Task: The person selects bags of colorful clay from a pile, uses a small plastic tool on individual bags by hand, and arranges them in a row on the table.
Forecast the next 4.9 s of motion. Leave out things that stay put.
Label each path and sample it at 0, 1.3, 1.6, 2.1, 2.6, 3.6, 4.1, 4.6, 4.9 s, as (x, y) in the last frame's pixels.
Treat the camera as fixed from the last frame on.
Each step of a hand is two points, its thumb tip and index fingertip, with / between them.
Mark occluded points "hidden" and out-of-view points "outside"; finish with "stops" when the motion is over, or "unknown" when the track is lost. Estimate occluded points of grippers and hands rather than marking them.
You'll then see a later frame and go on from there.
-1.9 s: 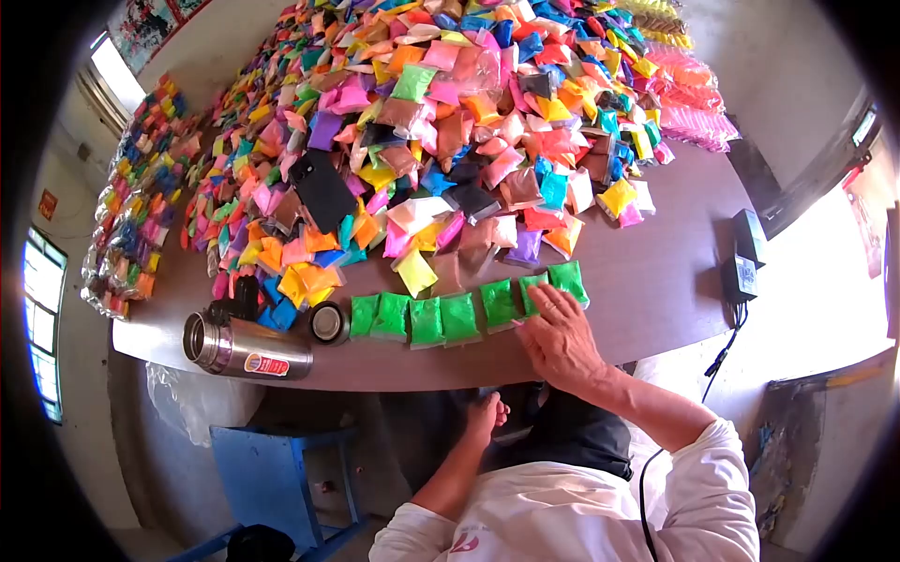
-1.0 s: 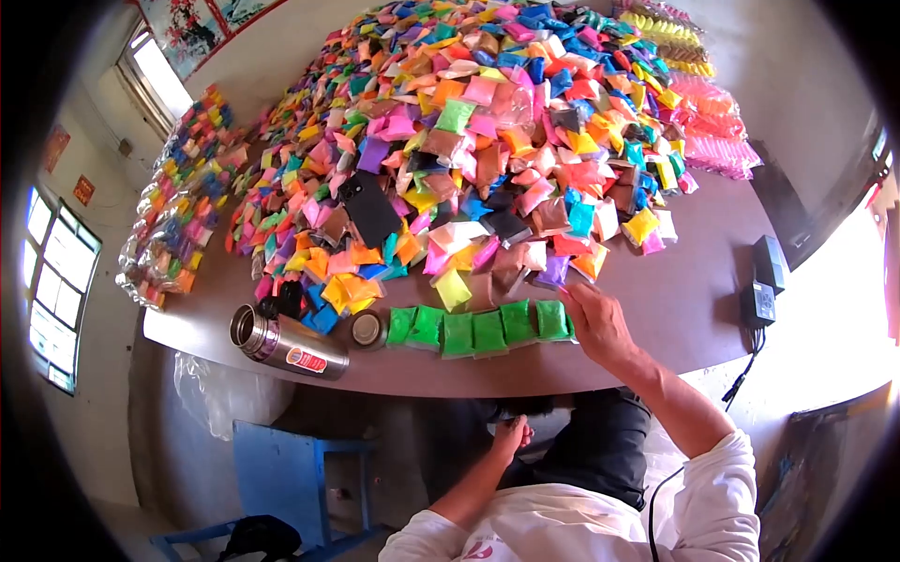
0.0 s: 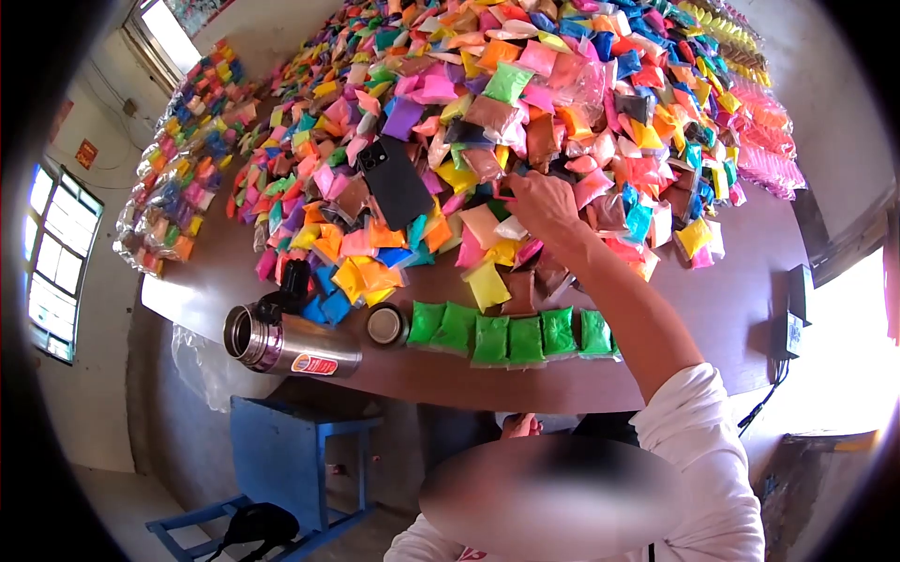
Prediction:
green clay bag: hidden (677, 375) (679, 380) (680, 381) (666, 389) stops
small pink plastic tool: hidden (700, 377) (703, 385) (717, 364) (683, 366) (668, 392) (701, 353) (663, 382) (666, 377)
left hand: (533, 406)/(533, 425) (616, 424)/(607, 444) (675, 415)/(665, 437) (663, 402)/(658, 433) (658, 401)/(656, 433) (666, 397)/(663, 433) stops
right hand: (513, 201)/(520, 188) (688, 378)/(692, 385) (692, 388)/(698, 392) (713, 373)/(713, 370) (691, 373)/(686, 370) (680, 394)/(685, 393) (713, 358)/(713, 357) (675, 385)/(689, 388) (683, 378)/(689, 382)

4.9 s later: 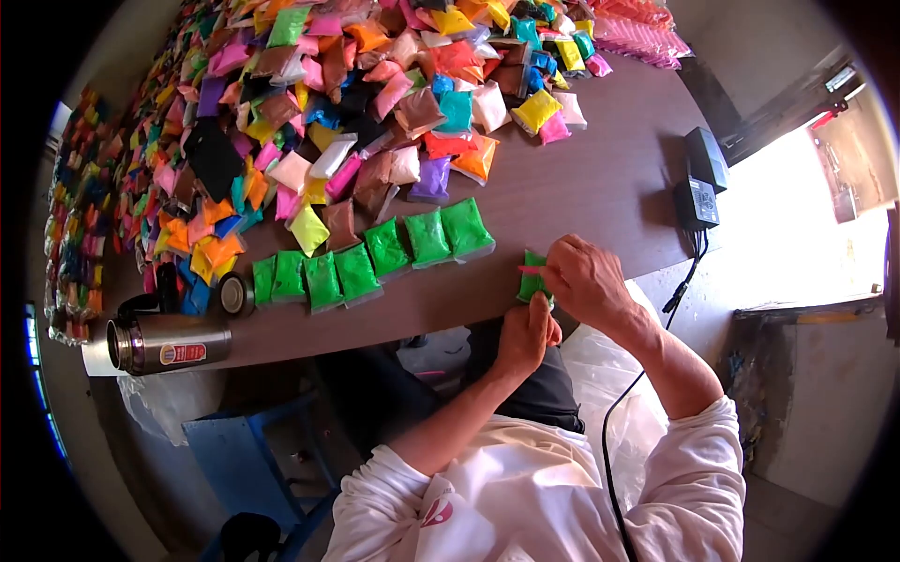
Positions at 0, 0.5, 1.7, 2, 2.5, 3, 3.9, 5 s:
green clay bag: (533, 277) (533, 295) (530, 291) (530, 288) (527, 295) (539, 284) (541, 284) (557, 267)
small pink plastic tool: (530, 270) (530, 282) (560, 239) (537, 286) (535, 269) (554, 250) (555, 265) hidden
left hand: (541, 291)/(543, 338) (543, 309)/(538, 348) (534, 308)/(528, 349) (532, 305)/(527, 348) (537, 310)/(534, 350) (526, 311)/(533, 344) (535, 302)/(548, 335) (541, 305)/(540, 341)
right hand: (552, 267)/(563, 270) (550, 281)/(556, 282) (575, 240)/(583, 242) (554, 283)/(564, 281) (530, 280)/(546, 267) (558, 269)/(547, 259) (571, 274)/(562, 264) (569, 285)/(574, 284)

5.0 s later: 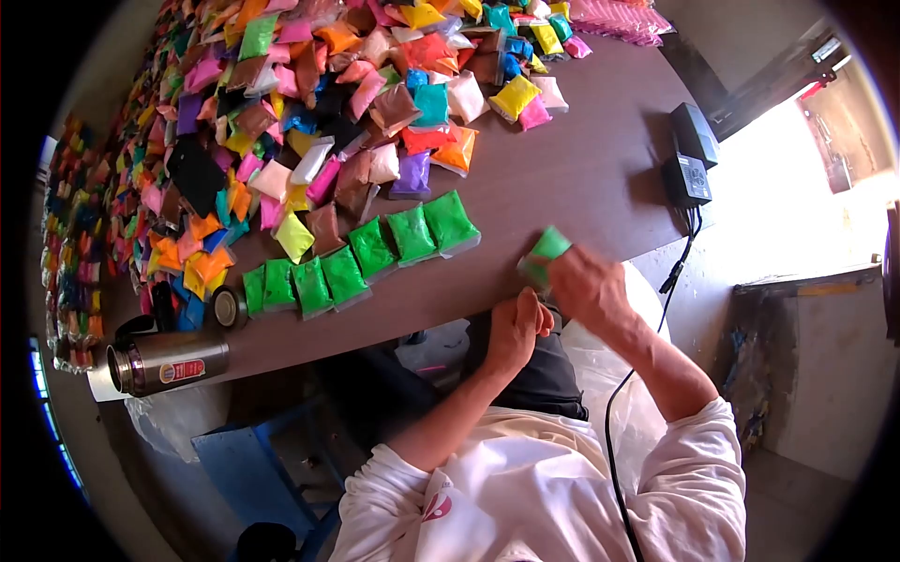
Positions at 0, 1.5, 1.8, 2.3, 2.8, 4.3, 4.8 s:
green clay bag: (546, 254) (529, 279) (522, 280) (526, 276) stops
small pink plastic tool: hidden (542, 236) (523, 289) (545, 240) (542, 256) (527, 269) (525, 283)
right hand: (559, 272)/(564, 271) (559, 243)/(567, 247) (539, 290)/(548, 288) (561, 243)/(571, 248) (559, 266)/(565, 268) (550, 275)/(558, 276) (547, 288)/(555, 292)

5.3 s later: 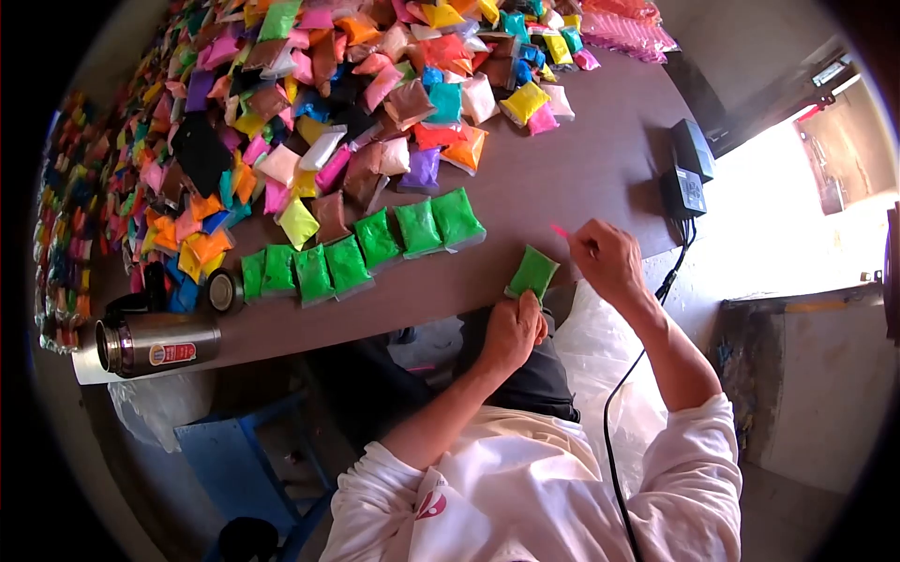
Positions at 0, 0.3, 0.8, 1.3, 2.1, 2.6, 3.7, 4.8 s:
small pink plastic tool: (560, 232) (528, 272) (549, 258) (536, 263) (548, 264) (539, 278) (528, 271) (538, 267)
right hand: (579, 241)/(585, 244) (551, 281)/(561, 281) (568, 262)/(573, 262) (556, 261)/(568, 268) (565, 273)/(574, 275) (558, 284)/(566, 286) (545, 274)/(549, 274) (559, 270)/(564, 272)

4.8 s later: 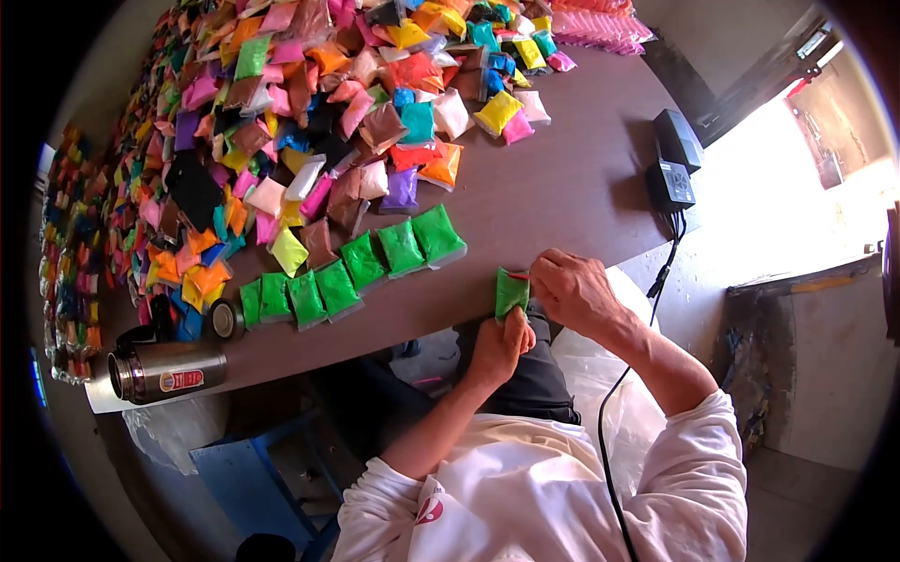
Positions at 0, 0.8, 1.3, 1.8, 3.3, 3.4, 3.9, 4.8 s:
small pink plastic tool: (519, 277) (530, 276) (528, 286) (515, 275) (525, 247) (508, 286) (517, 264) (525, 243)
left hand: (521, 307)/(518, 348) (524, 317)/(518, 324) (525, 311)/(522, 344) (518, 295)/(513, 336) (510, 307)/(502, 345) stops
right hand: (540, 279)/(546, 280) (551, 283)/(556, 282) (548, 288)/(551, 287) (534, 279)/(540, 281) (543, 247)/(547, 247) (530, 290)/(535, 289) (537, 274)/(542, 276) (534, 262)/(540, 256)

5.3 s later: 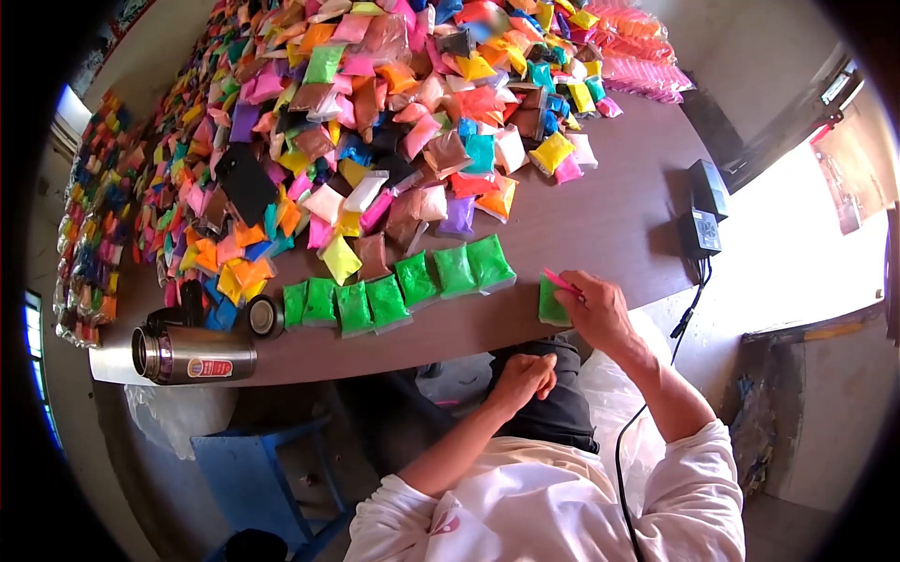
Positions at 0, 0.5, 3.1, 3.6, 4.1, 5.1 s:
green clay bag: (555, 301) (524, 251) (521, 254) (521, 254) (521, 254) (509, 250)
small pink plastic tool: (561, 282) (514, 222) (340, 357) (338, 351) (430, 321) (502, 245)
left hand: (551, 355)/(534, 387) (457, 373)/(455, 390) unknown
right hand: (563, 294)/(566, 279) (533, 235)/(529, 222) (363, 360)/(364, 349) (358, 358)/(363, 351) (447, 334)/(453, 326) (513, 255)/(515, 250)

